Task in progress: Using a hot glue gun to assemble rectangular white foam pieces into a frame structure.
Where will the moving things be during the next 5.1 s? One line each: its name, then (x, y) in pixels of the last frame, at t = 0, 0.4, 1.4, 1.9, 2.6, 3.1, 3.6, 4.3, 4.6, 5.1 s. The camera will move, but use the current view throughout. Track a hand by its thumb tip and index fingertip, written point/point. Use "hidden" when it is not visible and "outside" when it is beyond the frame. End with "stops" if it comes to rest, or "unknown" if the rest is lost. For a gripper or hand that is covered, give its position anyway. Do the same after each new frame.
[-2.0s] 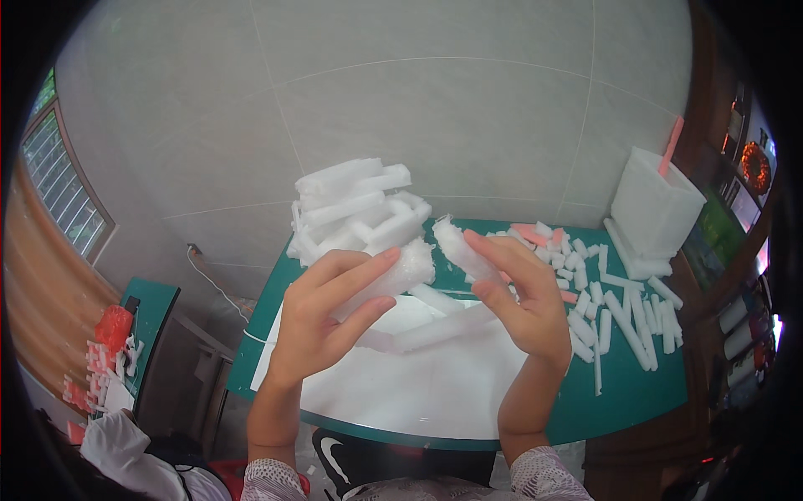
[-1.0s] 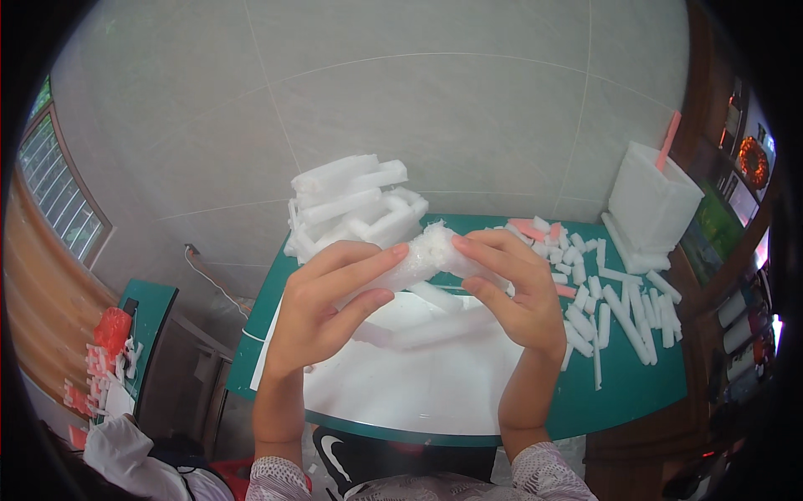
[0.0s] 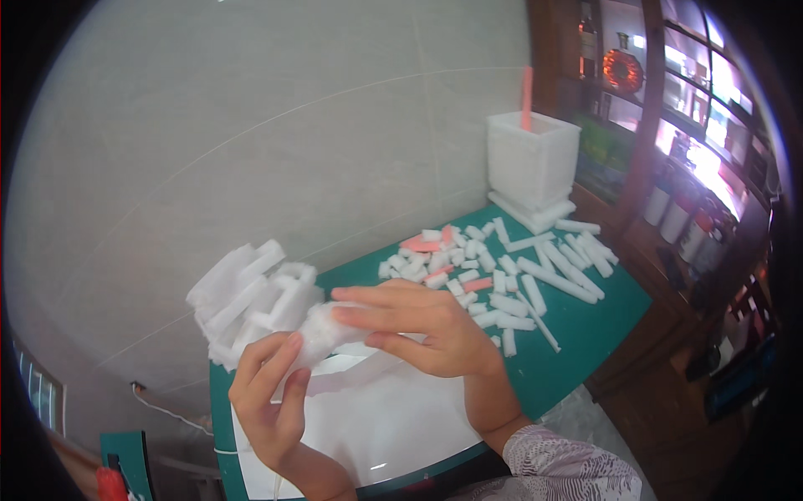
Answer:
white foam rectangular frame: (349, 357) (339, 348) (336, 340) (335, 342) (340, 337) stops
left hand: (305, 373)/(301, 336) (309, 366)/(298, 331) (312, 348)/(307, 317) (313, 346)/(306, 313) (319, 343)/(313, 312) (319, 340)/(315, 311) (319, 343)/(320, 314) (319, 342)/(318, 313) (321, 340)/(324, 311) (324, 342)/(325, 313)
right hand: (375, 341)/(345, 313) (367, 334)/(336, 306) (373, 329)/(341, 293) (372, 322)/(339, 288) (373, 315)/(347, 286) (373, 309)/(351, 286) (376, 312)/(354, 293) (374, 312)/(351, 292) (377, 309)/(355, 289) (380, 310)/(359, 290)

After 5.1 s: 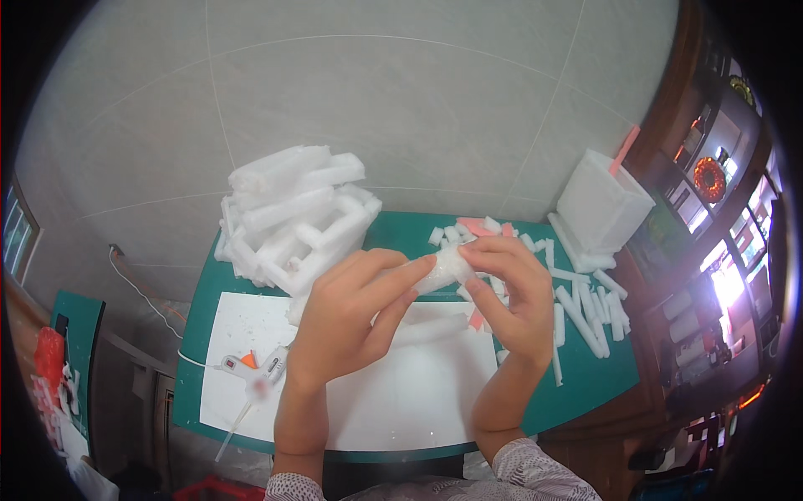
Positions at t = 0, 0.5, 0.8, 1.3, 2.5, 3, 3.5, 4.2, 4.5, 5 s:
white foam rectangular frame: (427, 301) (415, 306) (428, 299) (448, 309) (440, 305) (440, 307) (444, 303) (415, 310) (415, 307) (417, 303)
right hand: (473, 284)/(466, 255) (465, 291)/(463, 263) (466, 289)/(464, 258) (459, 298)/(456, 264) (457, 292)/(452, 259) (455, 293)/(452, 258) (459, 289)/(454, 255) (464, 287)/(462, 258) (461, 283)/(458, 255) (459, 279)/(455, 248)

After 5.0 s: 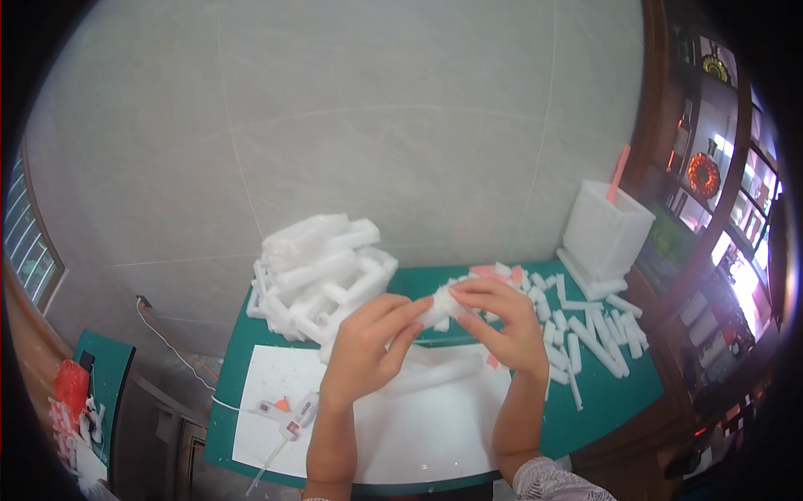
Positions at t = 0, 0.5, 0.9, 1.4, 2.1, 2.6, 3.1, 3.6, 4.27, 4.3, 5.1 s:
white foam rectangular frame: (429, 343) (434, 345) (433, 344) (437, 338) (429, 333) (421, 320) (395, 305) (412, 316) (403, 353) (404, 355) (398, 388)
left hand: (415, 328)/(427, 304) (421, 329)/(431, 307) (422, 329)/(430, 306) (422, 322)/(427, 297) (405, 318)/(411, 292) (360, 295)/(349, 262) (307, 277)/(295, 255) (326, 301)/(313, 270) (324, 357)/(308, 328) (326, 365)/(310, 335) (284, 426)/(289, 398)
right hand: (465, 320)/(458, 294) (467, 324)/(460, 300) (464, 322)/(458, 297) (466, 312)/(461, 283) (496, 293)/(498, 269) (542, 273)/(538, 257) (496, 299)/(501, 253) (496, 312)/(503, 254) (467, 335)/(461, 286) (468, 340)/(459, 292) (447, 363)/(421, 329)

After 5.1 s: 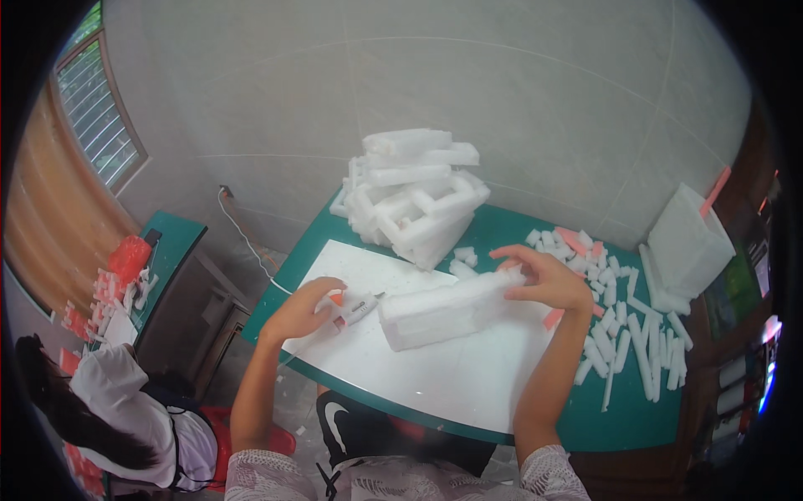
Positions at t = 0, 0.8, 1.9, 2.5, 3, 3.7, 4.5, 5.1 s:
white foam rectangular frame: (452, 309) (446, 311) (433, 313) stops
white hot glue gun: (351, 311) (349, 310) (441, 235) (443, 240) (440, 240) (405, 241) (351, 282) (357, 274)
left hand: (330, 319)/(344, 293) (322, 307)/(340, 291) (420, 253)/(427, 247) (422, 256)/(420, 253) (419, 253)/(419, 250) (389, 253)/(394, 249) (328, 289)/(343, 279) (343, 274)/(351, 267)
right hand: (506, 299)/(492, 258) (507, 301)/(495, 261) (491, 304)/(482, 239) (483, 305)/(473, 238) (483, 304)/(472, 239) (486, 303)/(474, 239) (495, 303)/(479, 244) (488, 302)/(473, 247)

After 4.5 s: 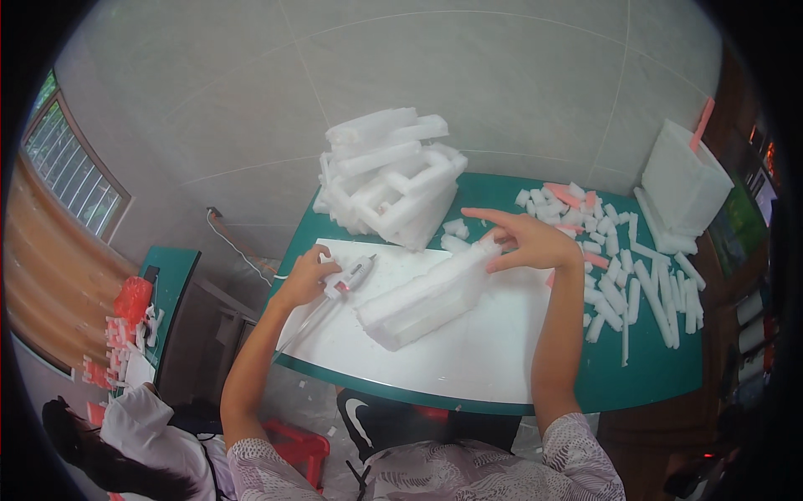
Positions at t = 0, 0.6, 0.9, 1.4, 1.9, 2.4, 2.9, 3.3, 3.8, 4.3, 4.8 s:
white hot glue gun: (348, 276) (350, 267) (341, 267) (325, 267) stops
left hand: (326, 286)/(339, 273) (337, 269)/(344, 261) (407, 264)/(410, 250) (457, 278)/(456, 245) (459, 274)/(471, 242) (458, 279)/(473, 253) (455, 283)/(464, 257) stops
right hand: (492, 273)/(465, 214) (485, 272)/(460, 218) (483, 275)/(459, 215) (476, 279)/(453, 214) (474, 281)/(449, 212) (472, 284)/(444, 217) (472, 285)/(441, 222) stops

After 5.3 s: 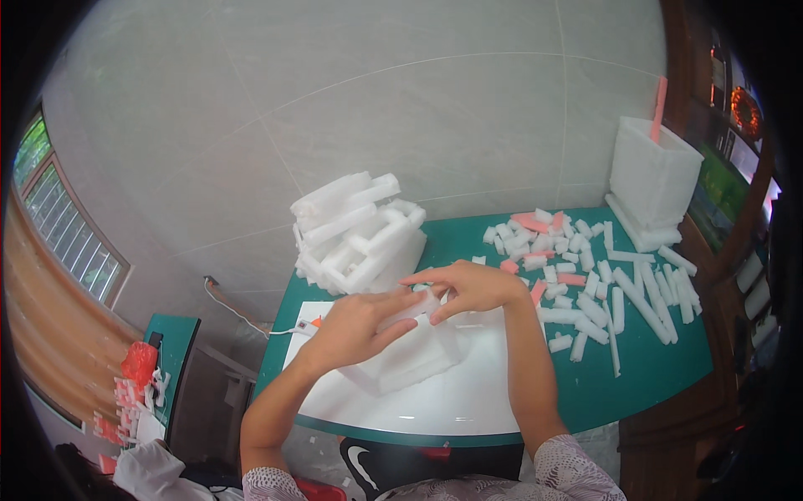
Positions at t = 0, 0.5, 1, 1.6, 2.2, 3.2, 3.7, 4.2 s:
white foam rectangular frame: (401, 343) (408, 326) (421, 302) (424, 289) (411, 283) (411, 269) (409, 275) (409, 278)
left hand: (408, 326)/(419, 296) (322, 309)/(320, 278) (366, 316)/(347, 260) (360, 269)/(355, 233) (349, 269)/(342, 233) (325, 243)/(358, 246) (330, 253)/(356, 253) (326, 249)/(351, 248)
right hand: (437, 322)/(405, 280) (449, 291)/(427, 263) (480, 248)/(467, 220) (492, 235)/(485, 211) (478, 235)/(479, 209) (487, 216)/(464, 208) (469, 233)/(456, 205) (467, 240)/(454, 202)

